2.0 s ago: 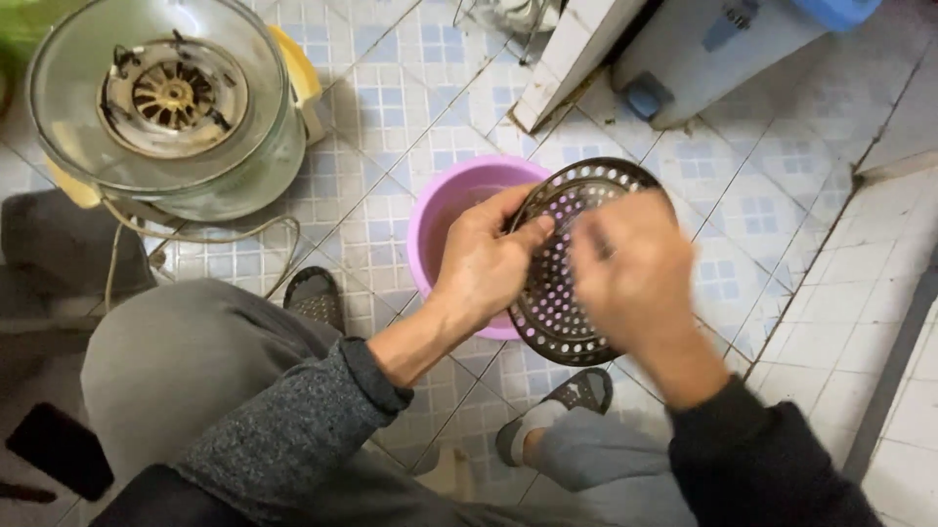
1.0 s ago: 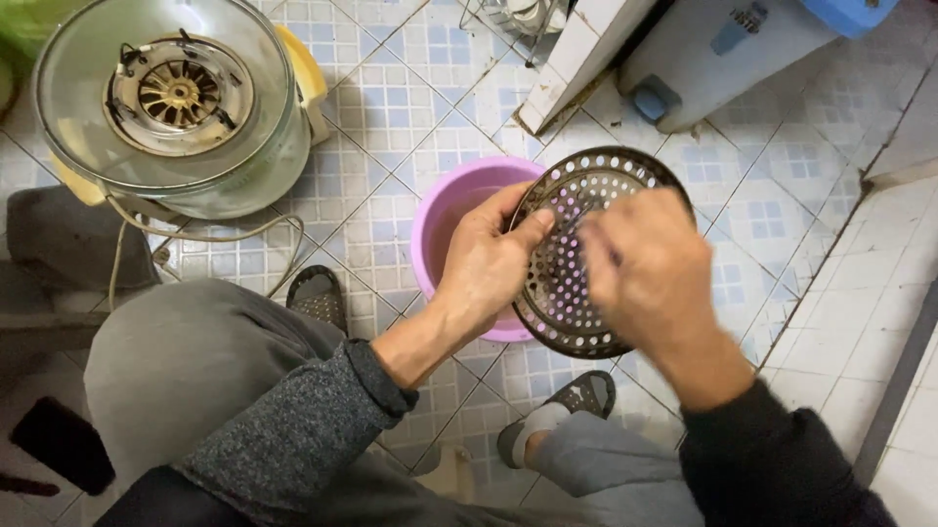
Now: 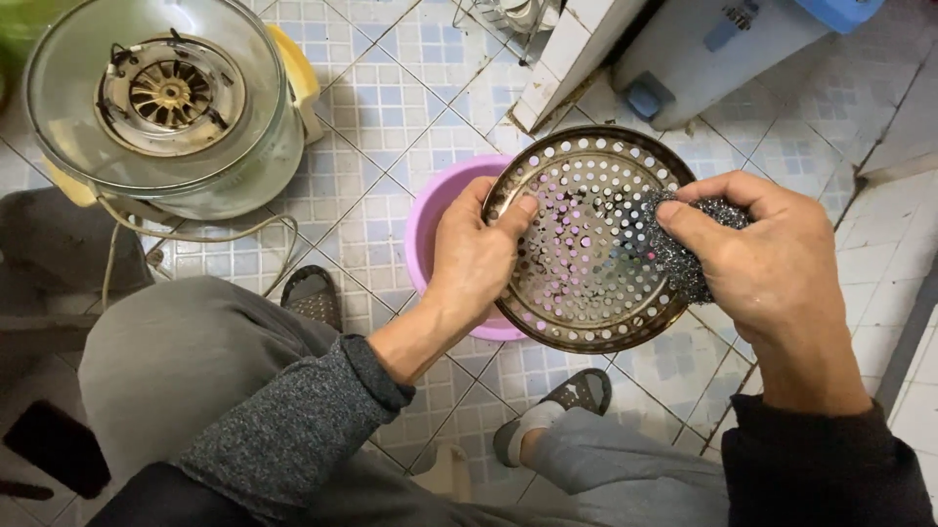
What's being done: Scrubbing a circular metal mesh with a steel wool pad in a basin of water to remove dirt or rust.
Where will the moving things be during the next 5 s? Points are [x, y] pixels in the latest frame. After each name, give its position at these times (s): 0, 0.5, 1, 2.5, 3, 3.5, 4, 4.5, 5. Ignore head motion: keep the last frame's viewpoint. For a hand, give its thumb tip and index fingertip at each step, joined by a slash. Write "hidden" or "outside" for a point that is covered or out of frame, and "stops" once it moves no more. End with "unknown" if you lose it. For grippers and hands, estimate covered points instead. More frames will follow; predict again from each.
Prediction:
round perforated metal plate: [594, 239] [583, 233] [584, 232] [583, 238] [580, 241] stops
steel wool pad: [689, 242] [679, 247] [683, 249] [677, 250] [675, 249] stops
left hand: [528, 201]/[527, 196] [549, 195]/[510, 184] [544, 199]/[513, 185] [542, 207]/[511, 190] [541, 205]/[516, 196] [541, 208]/[513, 202] [541, 210]/[513, 199] [541, 209]/[513, 199] [536, 219]/[514, 195]
right hand: [662, 208]/[669, 208] [649, 209]/[656, 206] [651, 207]/[657, 207] [649, 212]/[658, 211] [644, 213]/[650, 213] [642, 212]/[647, 213] [642, 211]/[647, 212] [638, 213]/[645, 215] [648, 206]/[651, 208]

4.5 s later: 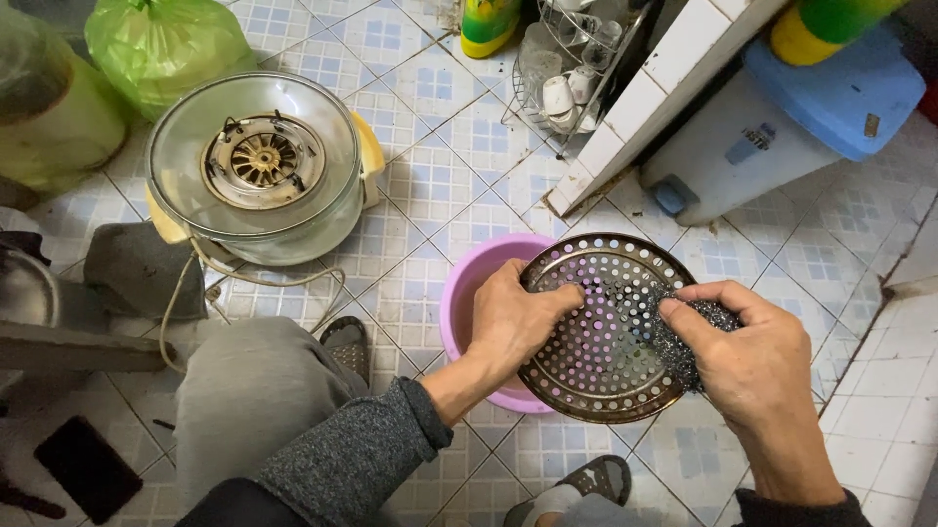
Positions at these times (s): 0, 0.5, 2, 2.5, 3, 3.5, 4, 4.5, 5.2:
round perforated metal plate: [608, 328] [604, 325] [581, 257] [572, 218] [561, 208] [554, 207] [567, 200] [600, 216] [621, 202]
steel wool pad: [692, 337] [695, 336] [711, 335] [636, 369] [599, 336] [615, 364] [689, 277] [690, 296] [725, 284]
left hand: [577, 292]/[550, 279] [571, 300]/[551, 276] [546, 237]/[532, 230] [536, 183]/[519, 174] [510, 164]/[519, 181] [506, 149]/[505, 178] [513, 140]/[513, 170] [553, 150]/[553, 180] [575, 265]/[574, 277]
right hand: [664, 305]/[671, 307] [673, 299]/[676, 301] [709, 297]/[712, 306] [623, 353]/[642, 346] [613, 320]/[605, 310] [598, 347]/[626, 356] [713, 246]/[712, 247] [682, 262]/[693, 237] [722, 252]/[770, 258]

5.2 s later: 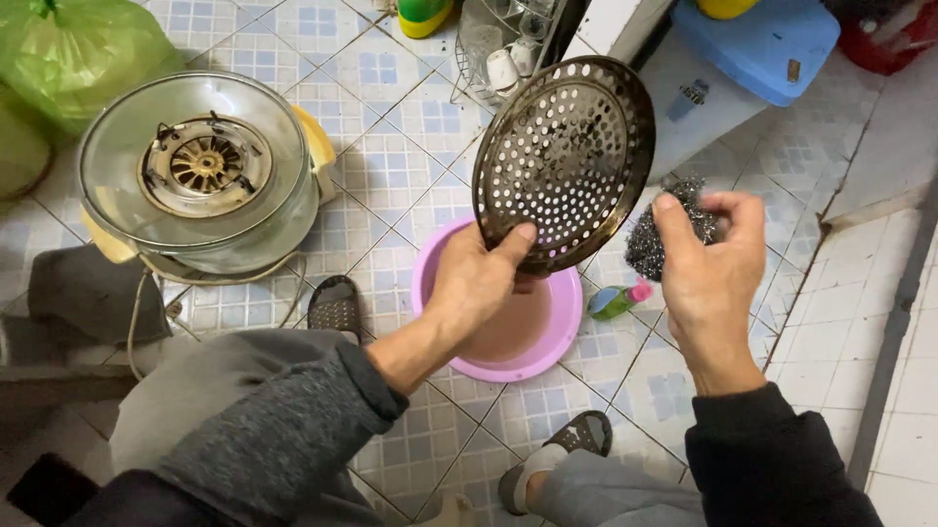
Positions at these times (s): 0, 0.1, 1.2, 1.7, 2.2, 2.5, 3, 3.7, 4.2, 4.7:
round perforated metal plate: [564, 164] [574, 173] [565, 218] [557, 216] [562, 212] [554, 228] [572, 231] [570, 233] [573, 224] [581, 224]
steel wool pad: [667, 230] [669, 229] [621, 231] [624, 238] [587, 278] [603, 255] [626, 251] [623, 255] [618, 245] [632, 244]
left hand: [529, 229]/[530, 241] [534, 242]/[535, 246] [527, 303]/[537, 297] [518, 301]/[537, 296] [514, 293]/[531, 296] [510, 307]/[531, 311] [524, 314]/[535, 311] [519, 306]/[536, 309] [519, 297]/[532, 304] [527, 295]/[538, 307]
right hand: [661, 201]/[704, 201] [640, 205]/[686, 194] [622, 236]/[618, 223] [613, 240]/[634, 223] [566, 259]/[577, 245] [589, 237]/[596, 218] [608, 242]/[618, 233] [601, 244]/[616, 232] [601, 232]/[610, 218] [620, 231]/[627, 216]

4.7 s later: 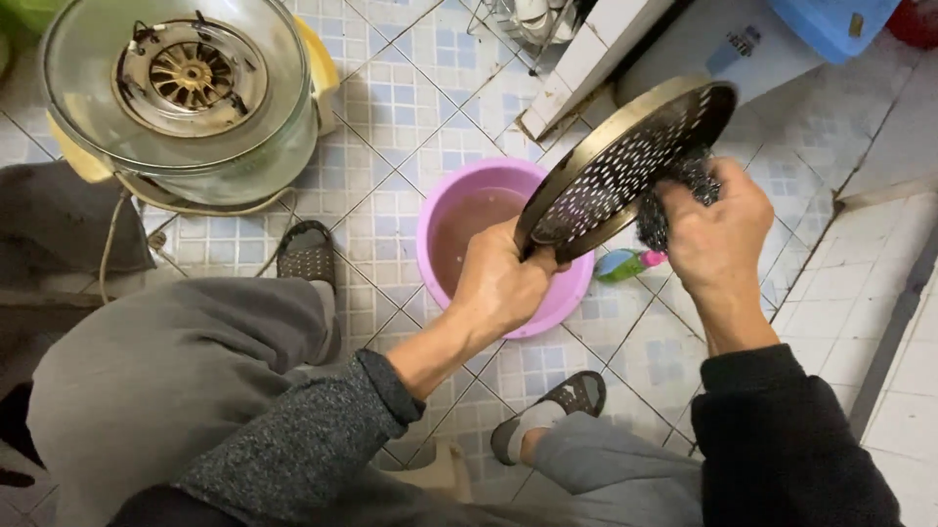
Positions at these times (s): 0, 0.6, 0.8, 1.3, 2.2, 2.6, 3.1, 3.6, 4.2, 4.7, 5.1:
round perforated metal plate: [626, 171] [622, 176] [617, 155] [599, 159] [609, 171] [605, 174] [605, 180] [554, 135] [577, 138] [594, 142] [602, 133]
steel wool pad: [674, 199] [677, 214] [670, 214] [657, 203] [657, 211] [627, 240] [603, 252] [603, 253] [628, 267] [612, 268] [608, 267]
left hand: [554, 247]/[566, 260] [550, 256]/[565, 255] [543, 229]/[548, 225] [557, 237]/[564, 251] [552, 249]/[554, 270] [541, 243]/[545, 261] [541, 241]/[541, 263] [542, 232]/[535, 227] [562, 246]/[555, 240] [564, 250]/[564, 244] [556, 248]/[561, 256]
right hand: [664, 183]/[673, 167] [653, 200]/[670, 191] [632, 191]/[672, 179] [630, 182]/[661, 162] [623, 208]/[633, 193] [606, 215]/[614, 203] [583, 227]/[588, 223] [579, 224]/[586, 212] [610, 229]/[606, 216] [601, 230]/[598, 226] [597, 221]/[595, 223]

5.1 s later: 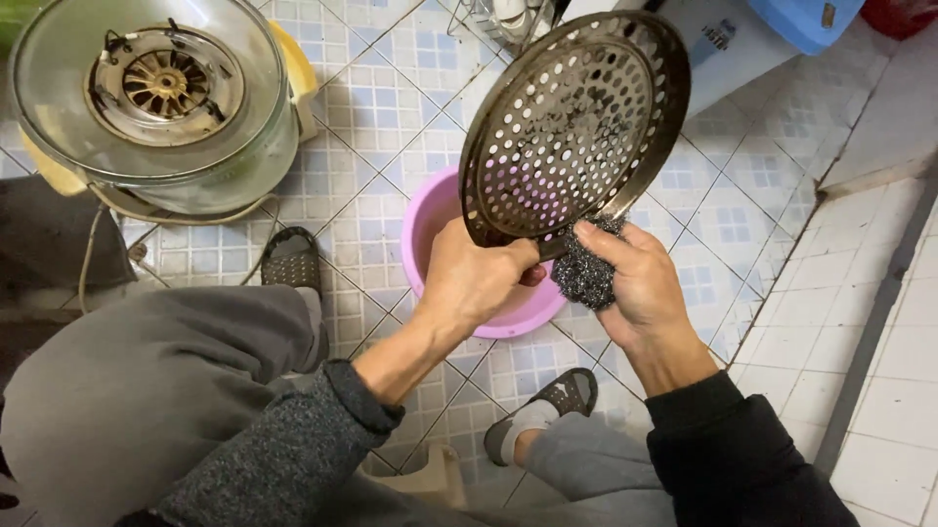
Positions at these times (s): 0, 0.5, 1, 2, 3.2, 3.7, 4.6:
round perforated metal plate: [575, 132] [602, 161] [563, 141] [548, 154] [553, 182] [525, 188] [541, 219]
steel wool pad: [589, 265] [629, 235] [596, 244] [586, 242] [603, 235] [624, 224] [618, 204]
left hand: [535, 248]/[540, 256] [542, 235]/[540, 260] [522, 220]/[531, 241] [521, 238]/[535, 248] [521, 264]/[538, 264] [528, 277]/[533, 262] [516, 226]/[521, 202]
right hand: [576, 220]/[575, 222] [612, 209]/[621, 190] [611, 213]/[595, 214] [585, 216]/[592, 202] [599, 202]/[625, 194] [596, 191]/[631, 174] [612, 169]/[626, 146]

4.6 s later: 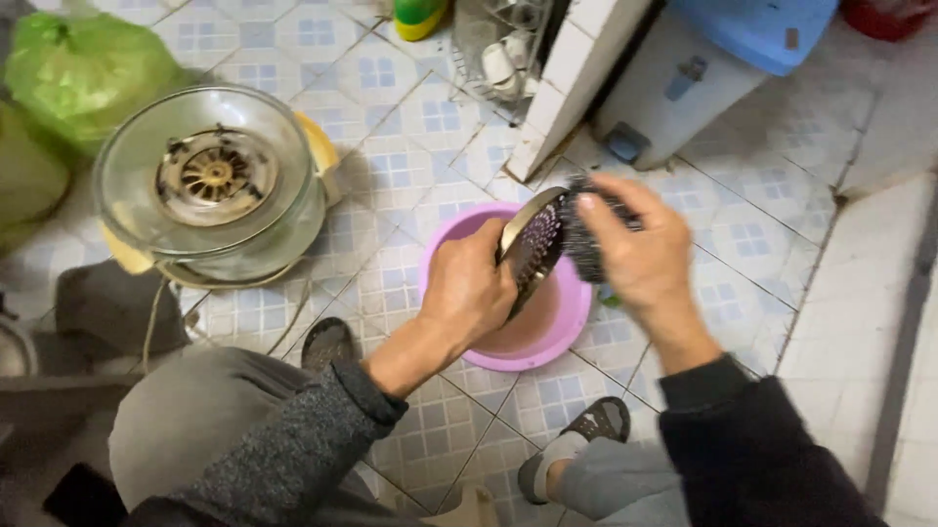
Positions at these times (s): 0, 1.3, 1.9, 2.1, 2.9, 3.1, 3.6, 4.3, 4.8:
round perforated metal plate: [531, 252] [530, 294] [534, 287] [531, 278] [523, 292] [529, 272] [528, 262] [537, 263] [543, 245]
steel wool pad: [592, 231] [537, 216] [553, 224] [571, 215] [540, 225] [580, 228] [578, 243] [581, 203] [597, 196]
left hand: [508, 260]/[511, 239] [517, 265]/[517, 260] [519, 266]/[524, 262] [511, 256]/[516, 252] [508, 256]/[514, 249] [507, 247]/[514, 241] [509, 236]/[516, 225] [519, 236]/[531, 225] [513, 227]/[526, 206]
right hand: [580, 201]/[592, 181] [540, 234]/[531, 188] [584, 226]/[555, 198] [595, 220]/[572, 199] [563, 232]/[551, 207] [584, 238]/[584, 220] [576, 245]/[583, 230] [595, 209]/[592, 201] [600, 211]/[596, 180]

